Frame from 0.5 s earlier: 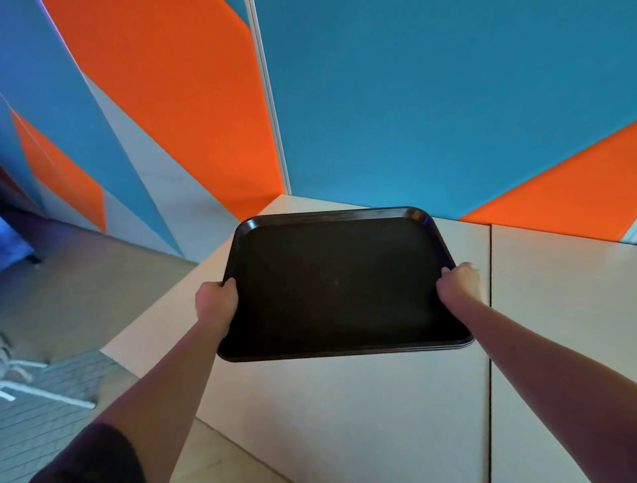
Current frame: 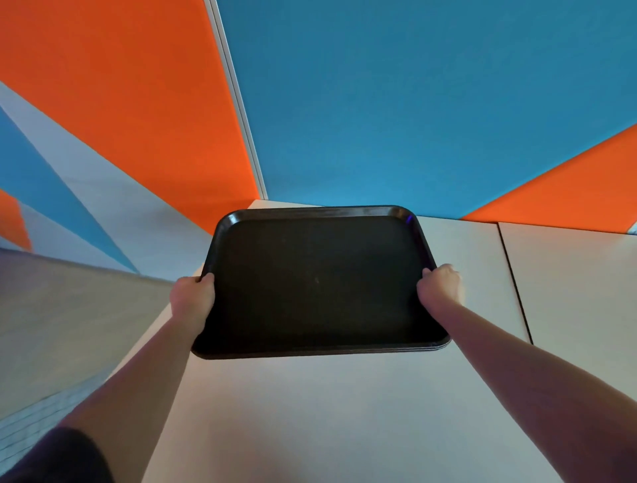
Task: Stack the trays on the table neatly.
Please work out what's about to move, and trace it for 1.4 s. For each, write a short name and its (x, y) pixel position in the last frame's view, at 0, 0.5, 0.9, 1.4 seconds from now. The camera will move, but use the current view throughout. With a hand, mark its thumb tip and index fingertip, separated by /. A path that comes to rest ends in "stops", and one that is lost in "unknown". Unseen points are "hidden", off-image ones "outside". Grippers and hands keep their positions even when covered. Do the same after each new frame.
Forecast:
stack of black plastic trays: (318, 282) (291, 255) (288, 247) (294, 241)
left hand: (208, 273)/(207, 284) (216, 233)/(217, 243) (226, 228)/(228, 237) (237, 225)/(235, 233)
right hand: (429, 270)/(442, 274) (381, 263)/(394, 271) (362, 253)/(375, 261) (361, 247)/(373, 255)

